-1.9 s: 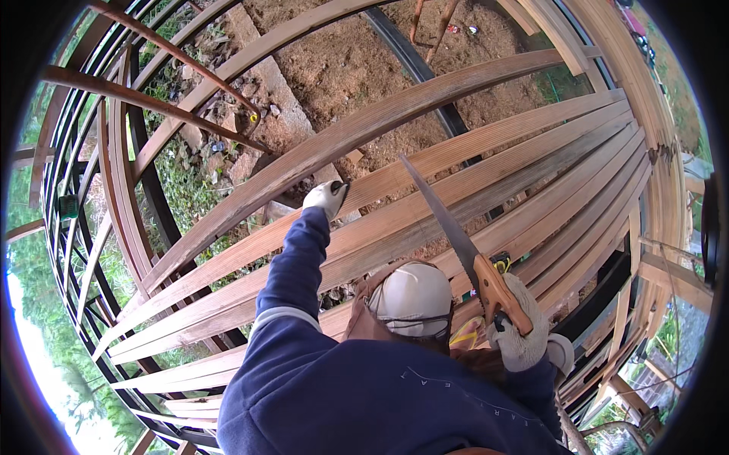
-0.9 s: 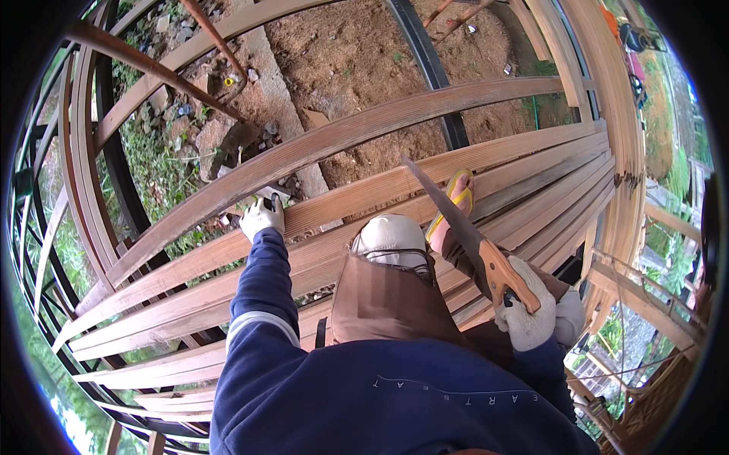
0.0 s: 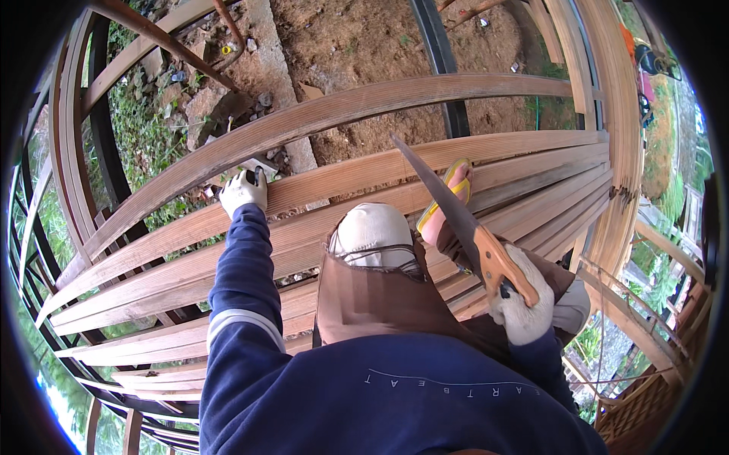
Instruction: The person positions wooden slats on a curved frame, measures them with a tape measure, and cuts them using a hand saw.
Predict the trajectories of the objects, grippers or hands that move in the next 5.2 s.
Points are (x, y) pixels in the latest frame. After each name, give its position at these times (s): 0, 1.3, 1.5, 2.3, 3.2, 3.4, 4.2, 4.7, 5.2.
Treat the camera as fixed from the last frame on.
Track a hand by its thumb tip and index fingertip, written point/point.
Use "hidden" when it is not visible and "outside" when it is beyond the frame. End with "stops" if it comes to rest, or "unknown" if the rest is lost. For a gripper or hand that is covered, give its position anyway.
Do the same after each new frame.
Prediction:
hand saw with wooden handle: (469, 230) (420, 161) (423, 160) (427, 167) (434, 189) (418, 162) (424, 156) (459, 210) (465, 221)
right hand: (504, 291)/(511, 254) (440, 173)/(438, 160) (456, 184)/(451, 172) (458, 194)/(457, 178) (468, 221)/(468, 199) (446, 194)/(443, 176) (450, 191)/(451, 175) (491, 261)/(493, 230) (478, 245)/(481, 221)

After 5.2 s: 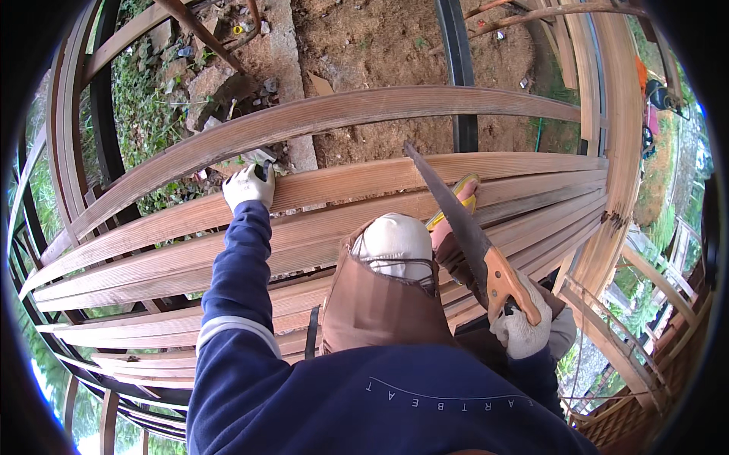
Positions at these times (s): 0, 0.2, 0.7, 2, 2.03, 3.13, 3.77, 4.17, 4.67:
hand saw with wooden handle: (476, 241) (444, 165) (445, 175) (448, 197) (452, 185) (447, 201) (476, 246) (440, 169) (417, 148)
long grooved wooden slat: (308, 188) (319, 183) (316, 186) (309, 183) (320, 181) (307, 185) (310, 183) (330, 190) (315, 172)
left hand: (270, 166)/(257, 173) (283, 158)/(270, 166) (284, 158)/(272, 166) (276, 161)/(264, 169) (282, 159)/(270, 167) (270, 164)/(258, 174) (273, 160)/(261, 169) (295, 164)/(283, 167) (281, 155)/(265, 158)
right hand: (486, 266)/(490, 243) (462, 200)/(464, 182) (466, 209)/(472, 193) (476, 241)/(478, 222) (471, 220)/(473, 203) (473, 238)/(473, 223) (519, 314)/(514, 315) (455, 177)/(452, 167) (415, 159)/(414, 150)

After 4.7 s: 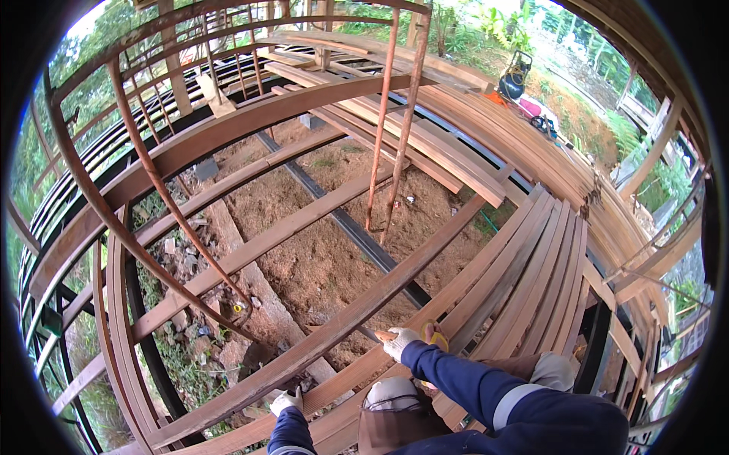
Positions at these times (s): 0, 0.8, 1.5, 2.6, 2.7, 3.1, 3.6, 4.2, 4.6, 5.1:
hand saw with wooden handle: (378, 336) (373, 335) (380, 339) (431, 373) (431, 375) (428, 374) (436, 376) (438, 382) (480, 343) (420, 353)
long grooved wooden slat: (328, 390) (331, 385) (338, 391) (342, 386) (340, 387) (337, 383) (338, 384) (345, 380) (342, 383) (325, 398)
left hand: (298, 387)/(289, 394) (345, 358)/(331, 373) (349, 361)/(334, 375) (358, 376)/(338, 378) (359, 381)/(335, 376) (353, 376)/(331, 374) (354, 376)/(332, 376) (361, 380)/(338, 378) (353, 388)/(334, 380) (362, 383)/(343, 368)
right hand: (382, 342)/(378, 338) (378, 336)/(382, 338) (390, 339)/(394, 344) (469, 402)/(462, 377) (470, 403)/(463, 379) (464, 399)/(458, 376) (479, 402)/(472, 376) (473, 412)/(470, 386) (511, 388)/(513, 357) (479, 370)/(470, 351)

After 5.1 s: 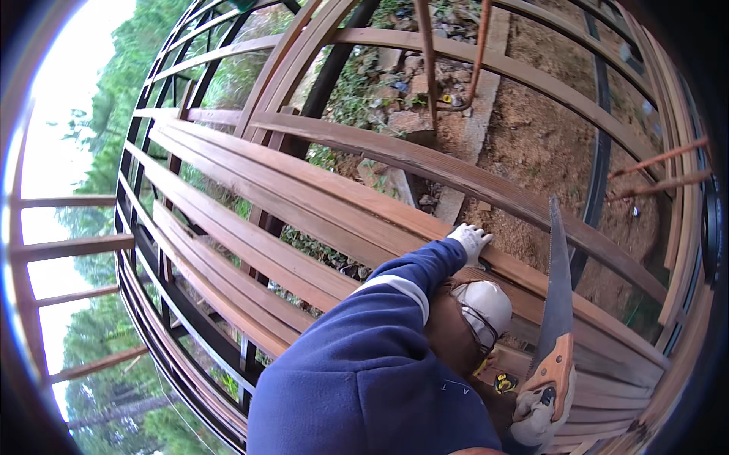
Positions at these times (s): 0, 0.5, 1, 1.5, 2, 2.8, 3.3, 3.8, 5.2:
hand saw with wooden handle: (556, 318) (551, 315) (553, 324) (555, 336) (593, 325) (598, 372) (588, 354) (576, 339) (562, 293)
long grooved wooden slat: (447, 235) (456, 237) (471, 241) (467, 241) (453, 238) (467, 221) (486, 201) (496, 199) (498, 197)
left hand: (482, 264)/(488, 237) (496, 274)/(496, 248) (488, 270)/(485, 241) (468, 264)/(471, 238) (457, 259)/(456, 228) (465, 235)/(469, 227) (485, 221)/(490, 202) (498, 223)/(504, 203) (508, 220)/(507, 198)
right hand: (549, 392)/(564, 373) (556, 387)/(565, 369) (525, 398)/(551, 370) (513, 415)/(544, 364) (566, 389)/(584, 337) (547, 419)/(577, 393) (549, 400)/(570, 377) (555, 392)/(557, 378) (543, 342)/(567, 324)

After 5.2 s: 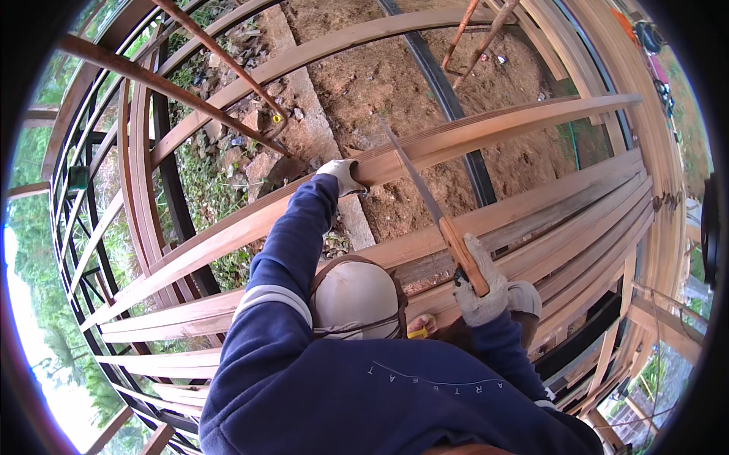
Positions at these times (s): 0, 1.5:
right hand: (462, 274)/(470, 243) (460, 290)/(468, 253)

